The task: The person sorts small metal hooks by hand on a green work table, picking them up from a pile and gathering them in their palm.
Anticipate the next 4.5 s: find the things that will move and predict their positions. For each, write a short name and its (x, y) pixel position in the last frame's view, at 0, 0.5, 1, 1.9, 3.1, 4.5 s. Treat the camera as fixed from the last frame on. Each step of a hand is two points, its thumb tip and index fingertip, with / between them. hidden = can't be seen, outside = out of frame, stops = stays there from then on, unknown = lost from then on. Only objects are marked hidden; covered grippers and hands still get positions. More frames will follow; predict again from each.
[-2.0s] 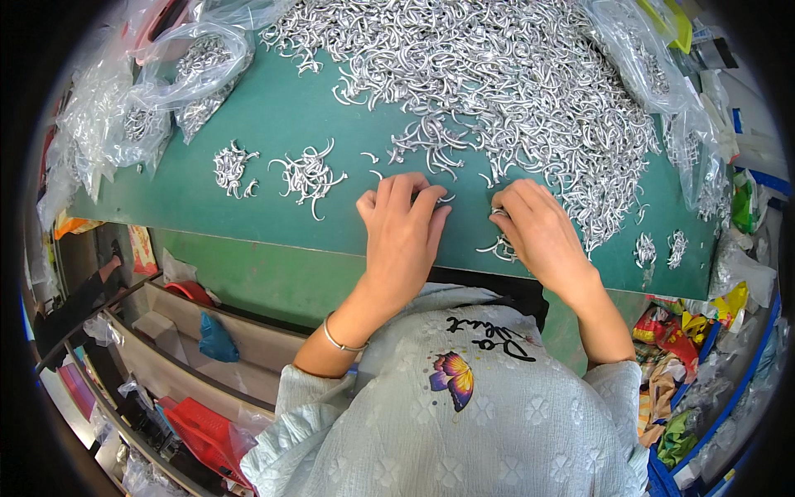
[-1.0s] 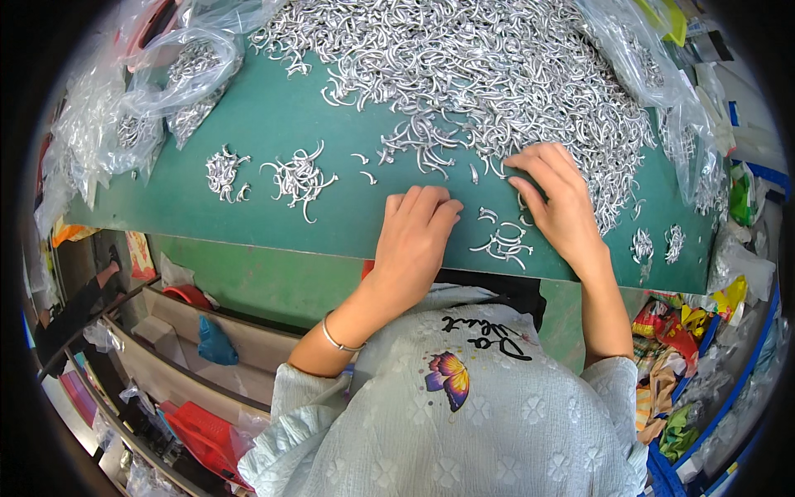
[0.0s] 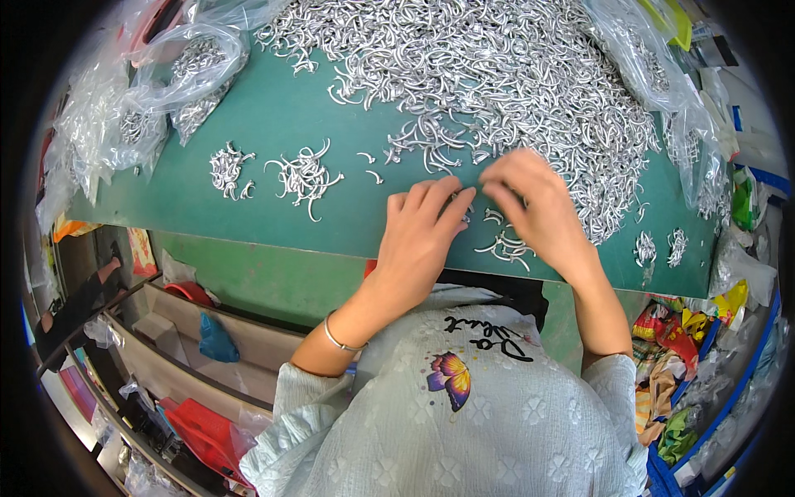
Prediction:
small bunch of silver hooks: hidden hidden (478, 198) (487, 207) (486, 209) (253, 133)
pinch of silver hooks: (466, 217) (466, 219) (466, 222) (466, 218) (476, 235) (408, 245)
left hand: (460, 224)/(468, 199) (458, 232)/(465, 210) (455, 236)/(462, 216) (460, 229)/(463, 210) (468, 241)/(473, 226) (402, 250)/(397, 241)
right hand: (489, 191)/(491, 177) (500, 186)/(498, 169) (485, 203)/(486, 190) (505, 224)/(505, 199) (494, 217)/(492, 201) (248, 146)/(251, 127)

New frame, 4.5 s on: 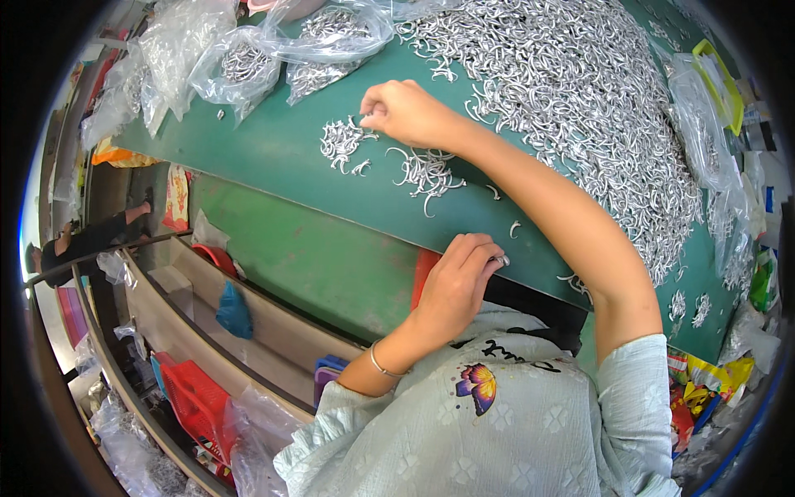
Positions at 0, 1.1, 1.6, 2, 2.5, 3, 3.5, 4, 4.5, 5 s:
large pile of silver metal hooks: (575, 106) (575, 106) (575, 106) (575, 106) (592, 107) (584, 94) (566, 73) (585, 94) (599, 101) (607, 112)
pinch of silver hooks: (503, 260) (504, 245) (619, 297) (676, 286) hidden hidden hidden hidden hidden hidden
left hand: (495, 263)/(497, 254) (486, 245)/(490, 236) (613, 292)/(621, 288) (676, 287)/(676, 283) (630, 285)/(648, 275) (624, 223)/(634, 219) (607, 138)/(629, 140) (590, 213)/(607, 209) (568, 192)/(587, 186) (597, 229)/(623, 223)
right hand: (365, 126)/(369, 110) (433, 153)/(431, 121) (660, 337)/(663, 329) (666, 334)/(671, 329) (676, 305)/(685, 300) (620, 253)/(658, 221) (643, 173)/(659, 153) (643, 263)/(672, 242) (601, 233)/(614, 198) (641, 251)/(655, 222)

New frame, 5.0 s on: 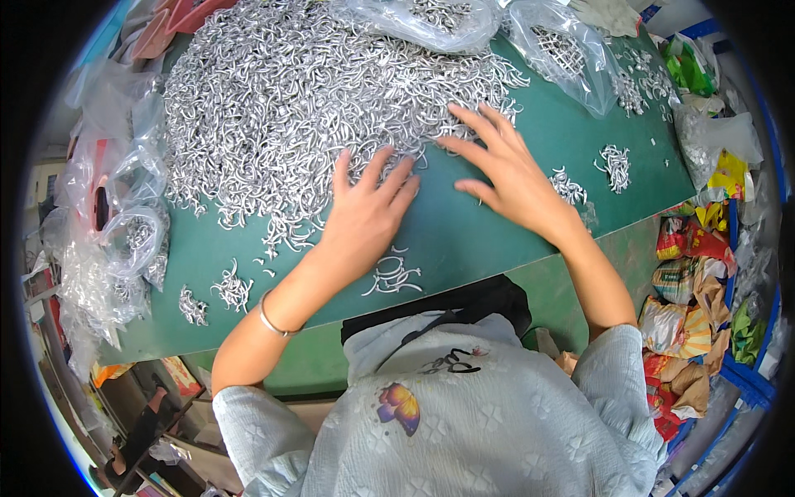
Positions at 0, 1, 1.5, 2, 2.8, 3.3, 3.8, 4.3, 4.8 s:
left hand: (396, 207)/(417, 179) (371, 245)/(384, 216) (440, 252)/(451, 221) (419, 240)/(424, 215) (445, 249)/(449, 223) (429, 261)/(432, 242) (447, 262)/(457, 239) (451, 272)/(466, 253) (451, 272)/(466, 254)
right hand: (465, 182)/(448, 144) (489, 173)/(477, 164) (478, 220)/(476, 195) (468, 179)/(467, 167) (476, 212)/(480, 199) (455, 250)/(459, 242) (500, 212)/(501, 202) (499, 195)/(504, 192) (503, 197)/(512, 191)

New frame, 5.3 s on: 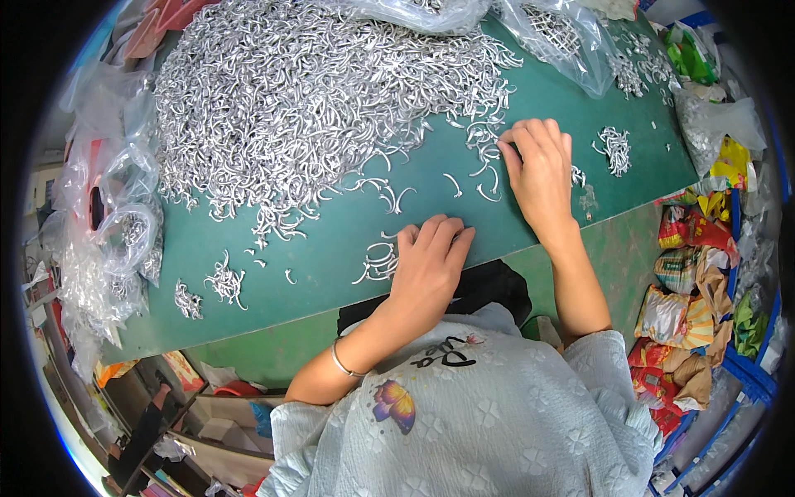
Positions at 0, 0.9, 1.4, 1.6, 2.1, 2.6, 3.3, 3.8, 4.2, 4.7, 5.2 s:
left hand: (453, 254)/(468, 231) (454, 251)/(471, 227) (451, 257)/(464, 239) (452, 251)/(466, 222) (459, 251)/(461, 235) (453, 252)/(466, 223) (454, 251)/(470, 223) (451, 254)/(472, 221) (441, 259)/(441, 214) (453, 261)/(466, 229) (457, 306)/(468, 274)
right hand: (504, 144)/(509, 142) (491, 149)/(492, 136) (489, 187)/(492, 185) (483, 195)/(485, 190) (497, 142)/(501, 138) (482, 128)/(488, 124) (507, 118)/(511, 119) (498, 125)/(502, 121) (514, 128)/(518, 124) (576, 162)/(576, 153) (571, 180)/(567, 172)

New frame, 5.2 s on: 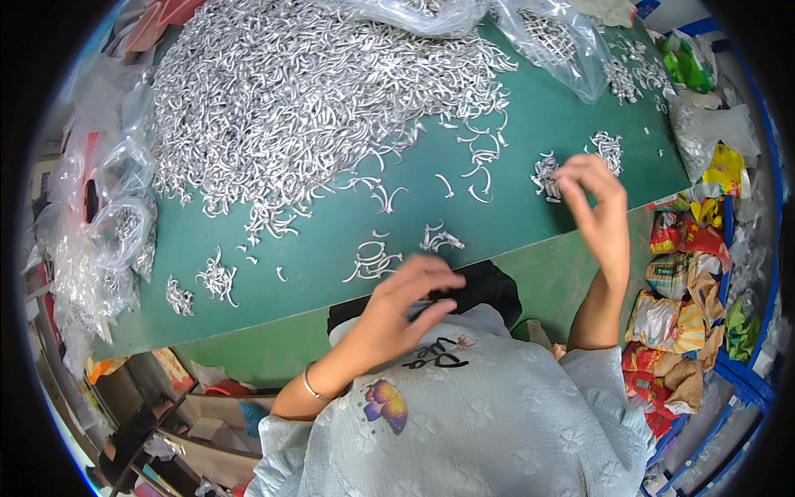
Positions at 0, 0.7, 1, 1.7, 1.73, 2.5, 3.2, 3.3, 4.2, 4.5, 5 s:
handful of short silver hooks: (440, 239) (435, 289) (394, 304) (293, 342) (293, 344) (176, 314) hidden hidden hidden hidden hidden
left hand: (448, 306)/(459, 275) (452, 258)/(478, 262) (416, 293)/(431, 294) (285, 307)/(306, 312) (287, 307)/(308, 312) (160, 312)/(162, 294) (168, 285)/(164, 274) (173, 280)/(167, 268) (346, 207)/(348, 186) (397, 276)/(390, 240) (370, 218)/(375, 201)
right hand: (564, 182)/(561, 175) (463, 319)/(446, 308) (490, 255)/(482, 252) (309, 270)/(282, 251) (299, 268)/(272, 249) (292, 244)/(274, 246) (560, 161)/(561, 150) (587, 170)/(590, 162) (452, 184)/(459, 175) (414, 194)/(411, 180) (504, 151)/(507, 133)

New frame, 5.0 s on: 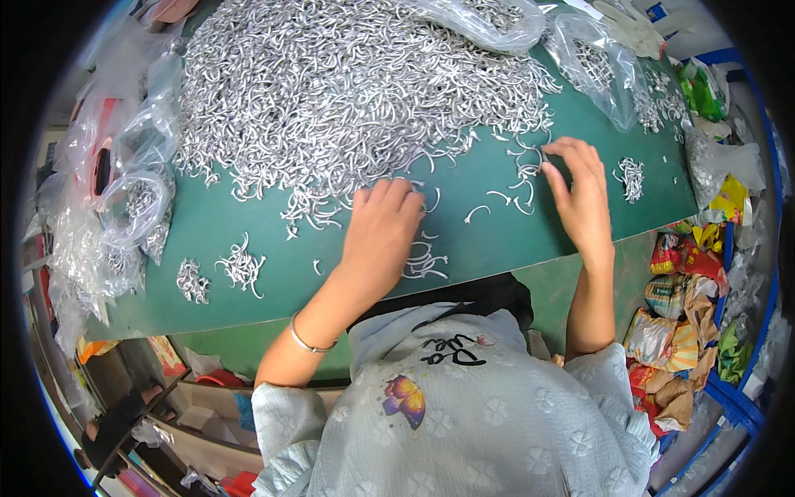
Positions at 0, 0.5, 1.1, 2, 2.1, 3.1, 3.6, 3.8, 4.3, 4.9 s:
small handful of silver hooks: hidden hidden hidden (386, 236) (387, 236) (426, 254) (434, 252) (442, 252) (458, 251) (479, 251)
curved silver hook: hidden hidden hidden hidden hidden hidden (521, 159) (509, 156) (520, 182) (532, 201)
left hand: (413, 217)/(422, 201) (402, 216)/(411, 205) (488, 249)/(505, 236) (385, 216)/(402, 196) (396, 219)/(414, 201) (451, 248)/(461, 240) (457, 246)/(468, 233) (475, 245)/(489, 227) (471, 239)/(486, 226) (478, 230)/(497, 219)
right hand: (546, 168)/(550, 152) (526, 157)/(523, 130) (506, 155)/(512, 150) (472, 233)/(474, 228) (476, 232)/(477, 226) (506, 176)/(500, 160) (529, 159)/(528, 145) (518, 164)/(520, 155) (529, 186)/(530, 177) (544, 195)/(530, 192)

